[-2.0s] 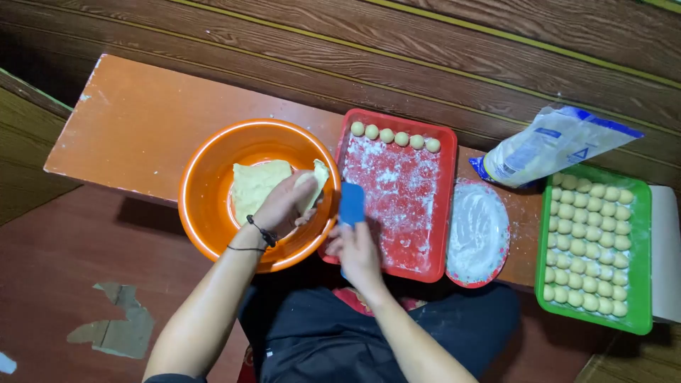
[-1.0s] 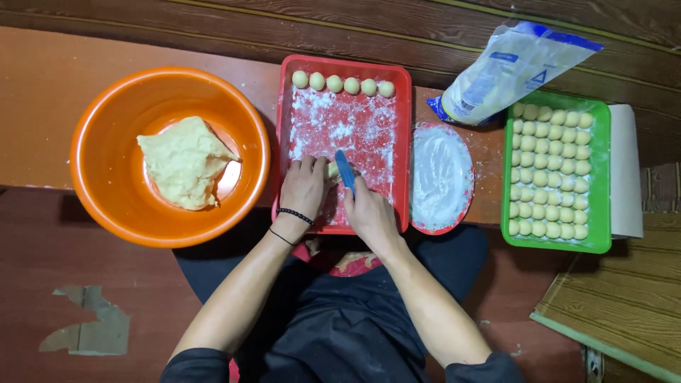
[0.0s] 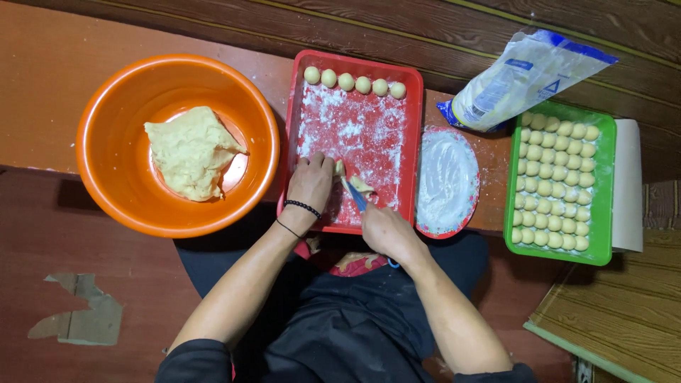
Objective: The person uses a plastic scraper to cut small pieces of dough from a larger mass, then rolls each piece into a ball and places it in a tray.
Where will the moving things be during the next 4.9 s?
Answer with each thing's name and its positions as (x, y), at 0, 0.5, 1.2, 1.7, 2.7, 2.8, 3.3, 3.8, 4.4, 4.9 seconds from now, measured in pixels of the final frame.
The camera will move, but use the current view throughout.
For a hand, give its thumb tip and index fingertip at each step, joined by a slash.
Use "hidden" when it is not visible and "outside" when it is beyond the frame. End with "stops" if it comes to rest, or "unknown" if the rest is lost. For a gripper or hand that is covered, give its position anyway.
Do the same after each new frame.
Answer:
blue plastic scraper: (356, 197) (387, 183) (388, 207) (365, 170) stops
small piece of dough: (361, 185) (361, 185) (373, 182) (373, 196) (385, 191) (381, 192) (375, 199) (375, 200) (384, 195) (386, 197)
flat wedge of dough: (339, 169) (330, 179) (316, 195) stops
left hand: (327, 173)/(326, 170) (328, 187)/(334, 184) (371, 187)/(370, 177) (369, 195)/(379, 197) (372, 186)/(391, 205) (366, 182)/(386, 201) (378, 201)/(382, 185) (374, 202)/(376, 194) (380, 207)/(379, 185) (383, 207)/(382, 186)
right hand: (361, 219)/(369, 226) (398, 207)/(395, 185) (393, 235)/(394, 215) (380, 189)/(378, 178) (384, 177)/(375, 175) (381, 179)/(374, 170) (374, 223)/(383, 169) (379, 212)/(381, 189) (386, 207)/(386, 188) (393, 212)/(388, 189)

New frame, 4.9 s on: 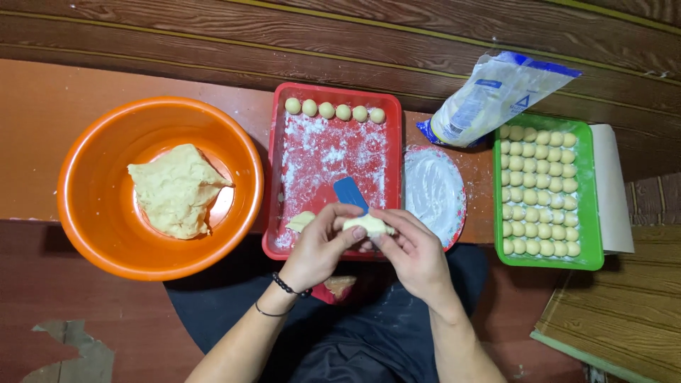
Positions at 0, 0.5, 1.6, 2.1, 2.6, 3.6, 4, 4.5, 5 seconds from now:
small piece of dough: (367, 224) (372, 225) (373, 225) (376, 223) (380, 216) (368, 223) (375, 223) (368, 222) (370, 226)
left hand: (367, 232)/(366, 211) (370, 233)/(370, 219) (369, 241)/(369, 234) (380, 250)/(373, 223) (377, 235)/(383, 225) (355, 219)/(360, 216) (378, 237)/(378, 224) (362, 221)/(372, 213) (367, 232)/(363, 219)
right hand: (378, 237)/(371, 214) (372, 229)/(368, 204) (378, 209)/(362, 205) (377, 221)/(370, 203) (381, 204)/(371, 196) (373, 227)/(367, 211) (380, 205)/(368, 196) (373, 227)/(364, 204) (366, 233)/(362, 212)

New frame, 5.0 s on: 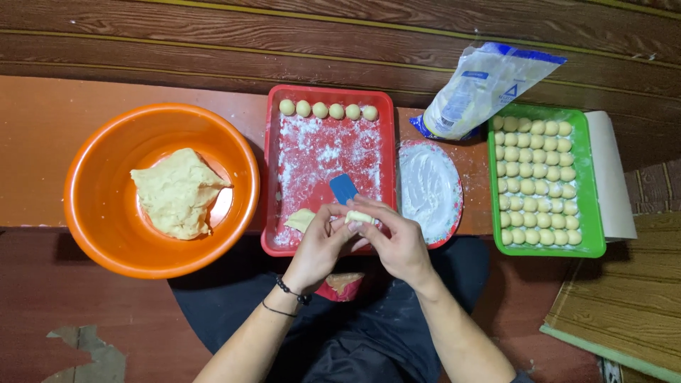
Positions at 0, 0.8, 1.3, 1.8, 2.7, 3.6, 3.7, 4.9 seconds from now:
left hand: (359, 224)/(354, 213) (367, 229)/(369, 212) (362, 220)/(371, 212) (346, 210)/(358, 205) (357, 215)/(360, 202) (370, 228)/(375, 222) (373, 229)/(376, 222) (372, 227)/(377, 213)
right hand: (357, 225)/(352, 204) (353, 213)/(340, 202) (363, 205)/(349, 200) (360, 229)/(345, 189) (374, 219)/(370, 200) (372, 217)/(368, 187) (368, 222)/(363, 184) (381, 211)/(368, 182)

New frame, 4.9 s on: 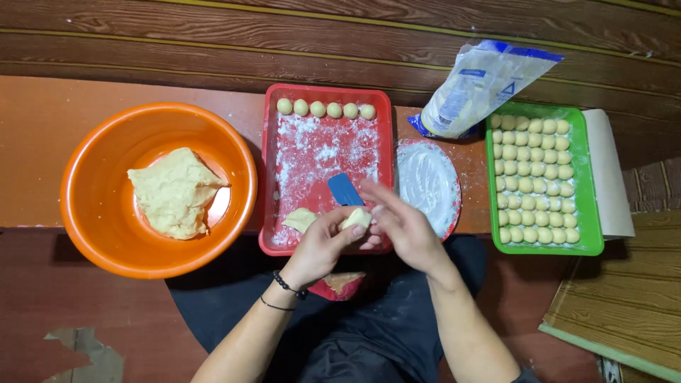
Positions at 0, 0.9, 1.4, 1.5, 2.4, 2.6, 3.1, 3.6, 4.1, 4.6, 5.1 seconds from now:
small piece of dough: (356, 219) (362, 215) (350, 214) (352, 217) (359, 217) (363, 211) (345, 203) (358, 206) (353, 210) (362, 222) (367, 232)
left hand: (369, 226)/(374, 212) (351, 215)/(354, 214) (358, 217)/(355, 205) (357, 223)/(356, 210) (367, 234)/(361, 223) (366, 223)/(369, 218) (355, 206)/(364, 203) (358, 215)/(358, 202) (348, 212)/(354, 206) (367, 218)/(372, 214) (374, 225)/(381, 216)
right hand: (378, 210)/(365, 181) (359, 213)/(344, 196) (379, 210)/(379, 167) (365, 220)/(356, 195) (362, 205)/(348, 199) (366, 201)/(353, 194) (351, 238)/(339, 191) (366, 214)/(361, 197) (357, 238)/(354, 188) (357, 233)/(354, 210) (352, 253)/(344, 213)

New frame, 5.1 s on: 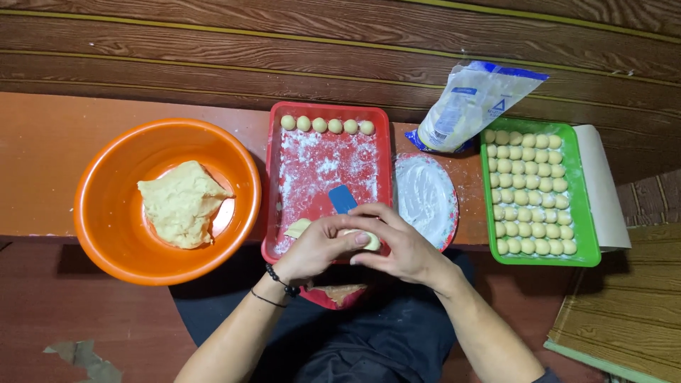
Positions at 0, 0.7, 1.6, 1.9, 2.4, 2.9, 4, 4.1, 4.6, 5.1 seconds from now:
small piece of dough: (364, 239) (349, 222) (358, 220) (361, 222) (347, 226) (353, 228) (355, 222) (357, 220) (341, 208) (352, 214)
left hand: (371, 233)/(378, 225) (350, 228)/(352, 212) (356, 228)/(357, 214) (354, 226)/(357, 218) (354, 235)/(351, 215) (347, 221)/(351, 219) (357, 233)/(357, 213) (358, 234)/(360, 210) (352, 209)/(354, 193) (361, 224)/(360, 205)
right hand: (349, 260)/(343, 221) (357, 229)/(359, 214) (358, 215)/(344, 206) (370, 208)/(354, 202) (361, 228)/(354, 197) (343, 238)/(337, 207) (362, 214)/(348, 202) (364, 206)/(351, 199) (344, 239)/(337, 193) (355, 222)/(354, 204)

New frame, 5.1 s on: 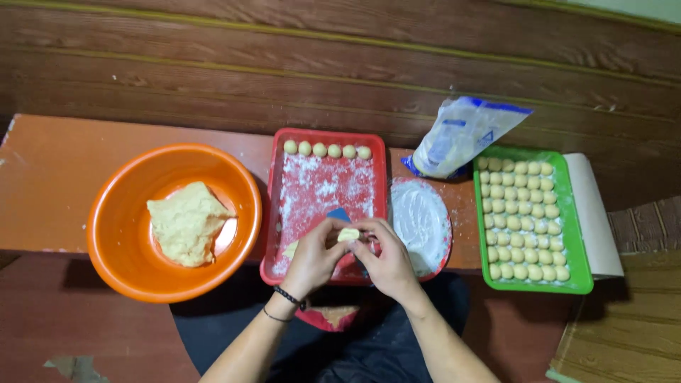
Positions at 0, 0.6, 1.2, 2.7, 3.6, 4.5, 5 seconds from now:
small piece of dough: (348, 235) (359, 202) (345, 205) (349, 201) (363, 225) (355, 223) (345, 222)
left hand: (357, 245)/(356, 226) (359, 205)/(368, 192) (352, 212)/(355, 201) (342, 201)/(350, 189) (368, 228)/(377, 224) (349, 217)/(362, 221) (351, 223)/(358, 215)
right hand: (350, 243)/(350, 226) (363, 193)/(354, 204) (346, 202)/(337, 206) (357, 207)/(357, 186) (367, 209)/(349, 201) (362, 205)/(348, 199) (362, 224)/(354, 191)

